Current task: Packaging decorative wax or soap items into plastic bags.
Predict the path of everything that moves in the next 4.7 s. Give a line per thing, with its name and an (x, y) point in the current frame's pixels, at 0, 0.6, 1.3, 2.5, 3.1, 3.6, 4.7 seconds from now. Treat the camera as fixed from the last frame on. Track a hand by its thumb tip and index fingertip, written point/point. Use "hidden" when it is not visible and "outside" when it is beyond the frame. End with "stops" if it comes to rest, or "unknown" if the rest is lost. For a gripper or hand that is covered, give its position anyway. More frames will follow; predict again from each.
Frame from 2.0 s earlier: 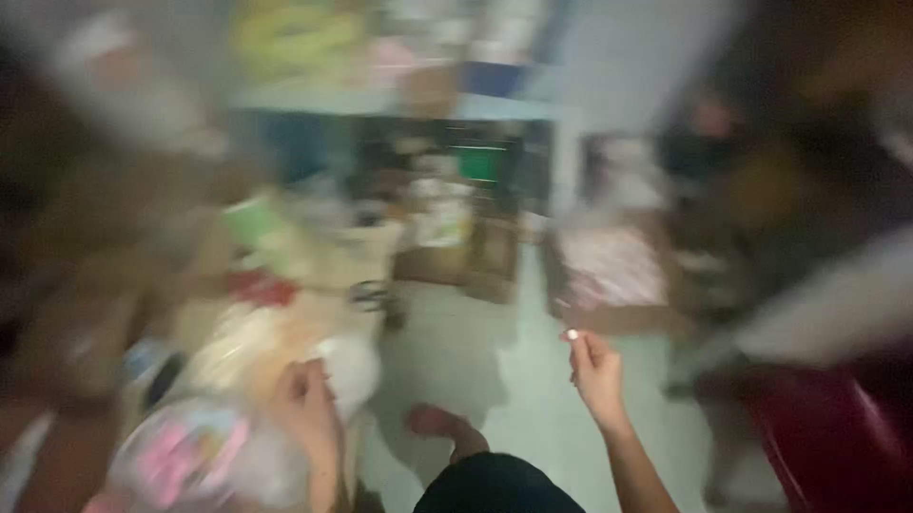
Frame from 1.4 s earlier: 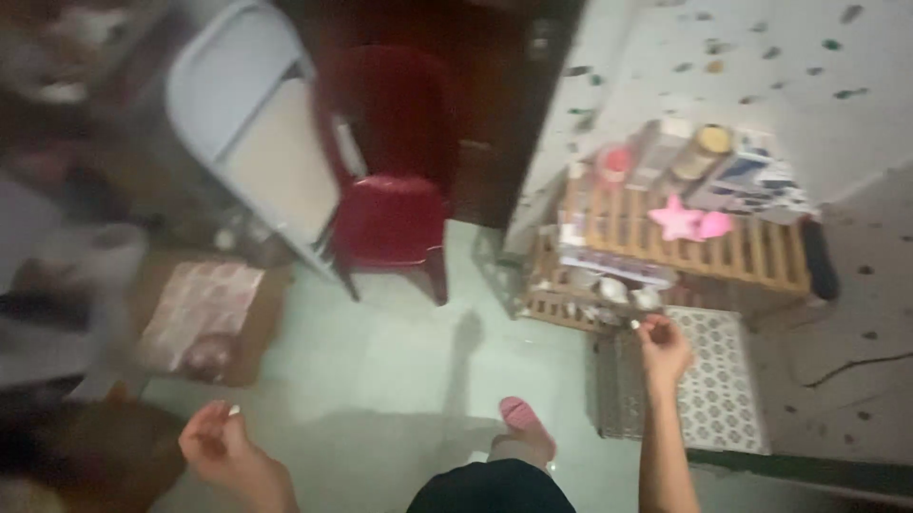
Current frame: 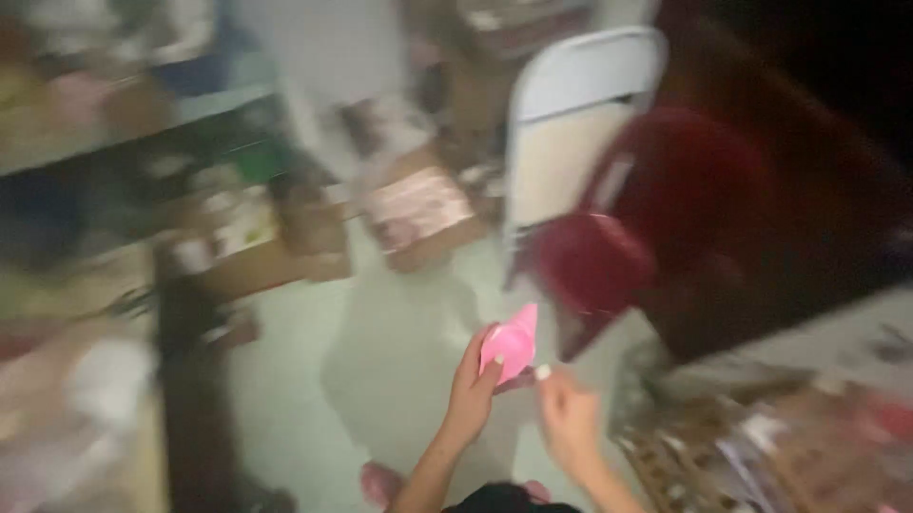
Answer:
pink shell-shaped silicone mold: (509, 346) (90, 428) (11, 322) hidden (38, 410) (2, 413) outside
clear plastic bag of white wax granules: (92, 426) (92, 426) (6, 412) (37, 418) outside outside outside
left hand: (497, 362)/(497, 327) (133, 439)/(121, 419) outside outside outside outside outside
right hand: (544, 378)/(543, 376) (174, 385)/(130, 362) (37, 308)/(32, 298) (118, 396)/(126, 398) (75, 391)/(91, 394) (38, 386)/(48, 390) outside

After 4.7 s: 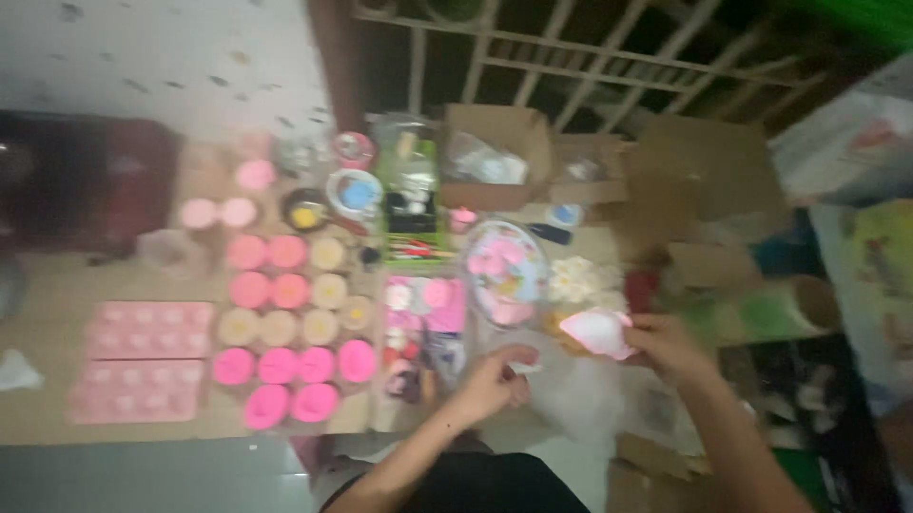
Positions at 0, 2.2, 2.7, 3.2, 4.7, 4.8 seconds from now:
pink shell-shaped silicone mold: (598, 332) outside (70, 127) (573, 332) (605, 398) (609, 398)
clear plastic bag of white wax granules: (571, 392) (571, 392) (571, 392) (571, 392) (620, 417) (620, 417)
right hand: (620, 330)/(612, 327) outside (88, 136)/(85, 118) (596, 337)/(602, 326) (615, 400)/(607, 393) (620, 405)/(614, 398)

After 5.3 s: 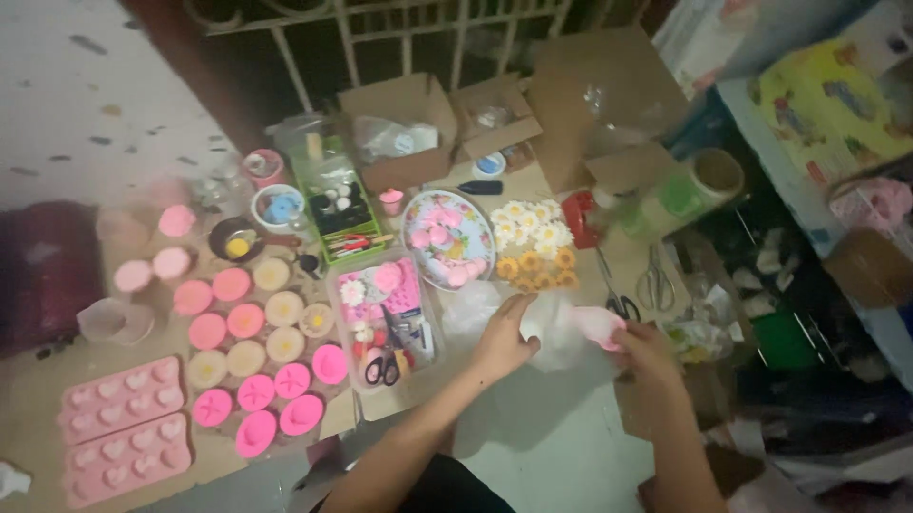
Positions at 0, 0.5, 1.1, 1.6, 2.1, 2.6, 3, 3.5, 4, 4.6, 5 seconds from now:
pink shell-shaped silicone mold: (598, 328) (463, 254) outside outside outside outside outside outside outside outside outside
clear plastic bag of white wax granules: (553, 331) (522, 315) stops
left hand: (533, 339)/(534, 292) (305, 331)/(299, 295) outside outside outside outside outside outside outside outside outside
right hand: (614, 334)/(611, 326) (477, 259)/(472, 254) outside outside outside outside outside outside outside outside outside

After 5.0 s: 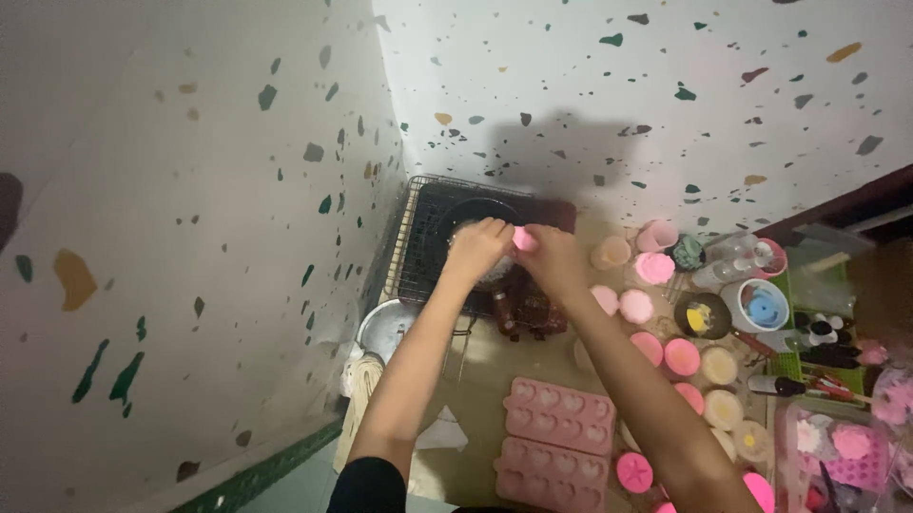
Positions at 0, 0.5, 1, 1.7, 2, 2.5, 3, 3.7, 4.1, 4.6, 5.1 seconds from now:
pink shell-shaped silicone mold: (524, 238) (525, 231) (520, 226) (530, 219) (537, 231) (624, 354) outside outside outside outside outside
left hand: (508, 243)/(507, 232) (488, 232)/(488, 230) (518, 226)/(497, 218) (482, 202)/(485, 196) (457, 208)/(457, 208) (459, 285)/(449, 274) (562, 389)/(561, 390) outside outside outside outside
right hand: (511, 251)/(525, 228) (535, 241)/(547, 221) (528, 236)/(542, 216) (555, 230)/(557, 218) (540, 249)/(548, 224) (642, 374)/(632, 364) outside outside outside outside outside

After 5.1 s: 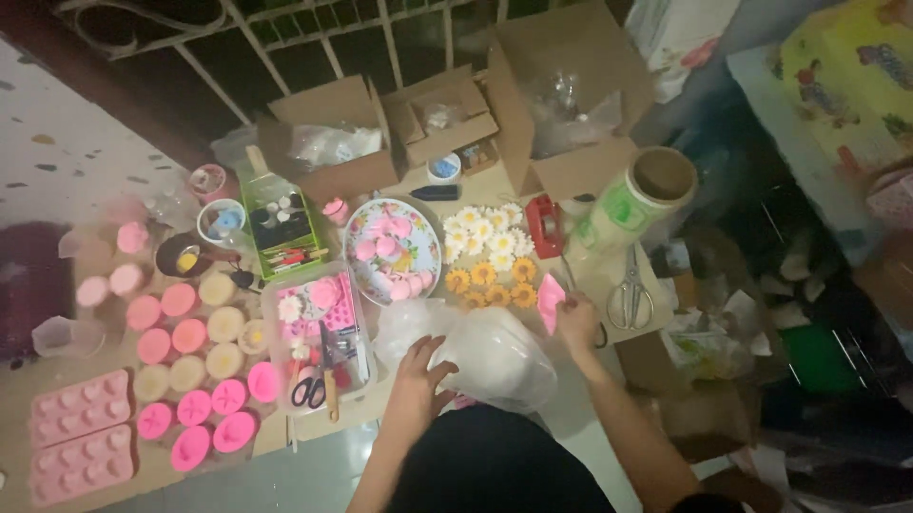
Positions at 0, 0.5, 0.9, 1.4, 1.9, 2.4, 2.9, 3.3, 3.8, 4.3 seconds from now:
clear plastic bag of white wax granules: (499, 358) (491, 356) (488, 352) (481, 352) (492, 345) (492, 350) (489, 354) (493, 352) (496, 356) (485, 347)
left hand: (450, 396)/(452, 370) (452, 373)/(449, 365) (435, 345)/(435, 339) (433, 365)/(432, 358) (449, 357)/(451, 331) (479, 333)/(464, 349) (480, 324)/(477, 317) (484, 329)/(482, 328) (485, 335)/(488, 321) (455, 316)/(458, 313)
right hand: (560, 306)/(563, 300) (559, 347)/(554, 335) (547, 322)/(536, 314) (538, 344)/(526, 334) (528, 328)/(523, 316) (503, 317)/(496, 310) (486, 331)/(481, 325) (489, 317)/(493, 306) (506, 335)/(493, 308) (494, 342)/(493, 346)

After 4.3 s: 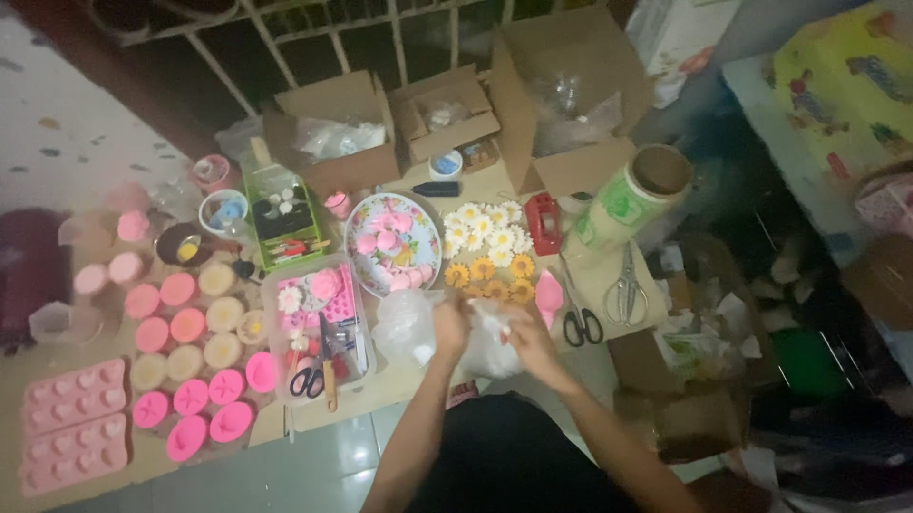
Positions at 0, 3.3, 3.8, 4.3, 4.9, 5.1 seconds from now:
pink shell-shaped silicone mold: (548, 296) (558, 304) outside outside outside outside
right hand: (504, 334)/(503, 338) (546, 329)/(553, 320) outside outside outside outside

